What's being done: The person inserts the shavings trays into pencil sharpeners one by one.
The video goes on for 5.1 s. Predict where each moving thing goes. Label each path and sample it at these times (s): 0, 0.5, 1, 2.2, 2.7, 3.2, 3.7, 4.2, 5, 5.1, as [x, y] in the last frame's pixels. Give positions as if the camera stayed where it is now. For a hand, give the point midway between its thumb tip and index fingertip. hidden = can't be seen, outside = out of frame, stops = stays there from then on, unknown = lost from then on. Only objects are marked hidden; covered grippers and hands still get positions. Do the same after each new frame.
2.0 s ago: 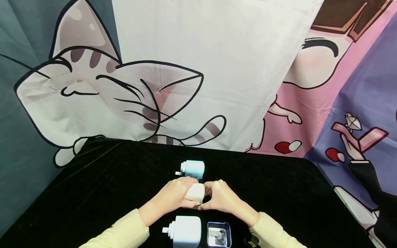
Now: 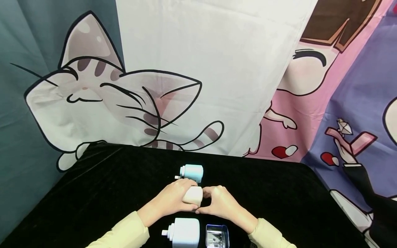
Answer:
left hand: [196, 198] [195, 194] [192, 194] [190, 208] [190, 217] [192, 228] [192, 232] stops
right hand: [196, 205] [197, 203] [202, 201] [212, 213] [216, 221] [218, 228] [220, 234] [218, 237] stops

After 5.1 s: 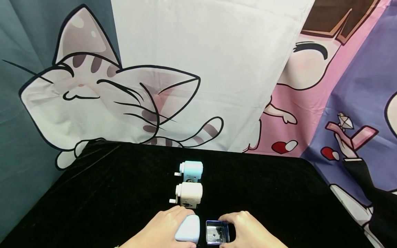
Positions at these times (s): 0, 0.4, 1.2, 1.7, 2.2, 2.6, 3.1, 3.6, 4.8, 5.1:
clear blue shavings tray: [217, 232] [216, 231] [210, 231] [208, 232] [207, 231] [205, 233] [204, 233] stops
right hand: [218, 236] [217, 235] [211, 235] [208, 236] [205, 236] [201, 237] [198, 238] [195, 238] [194, 240] [193, 241]

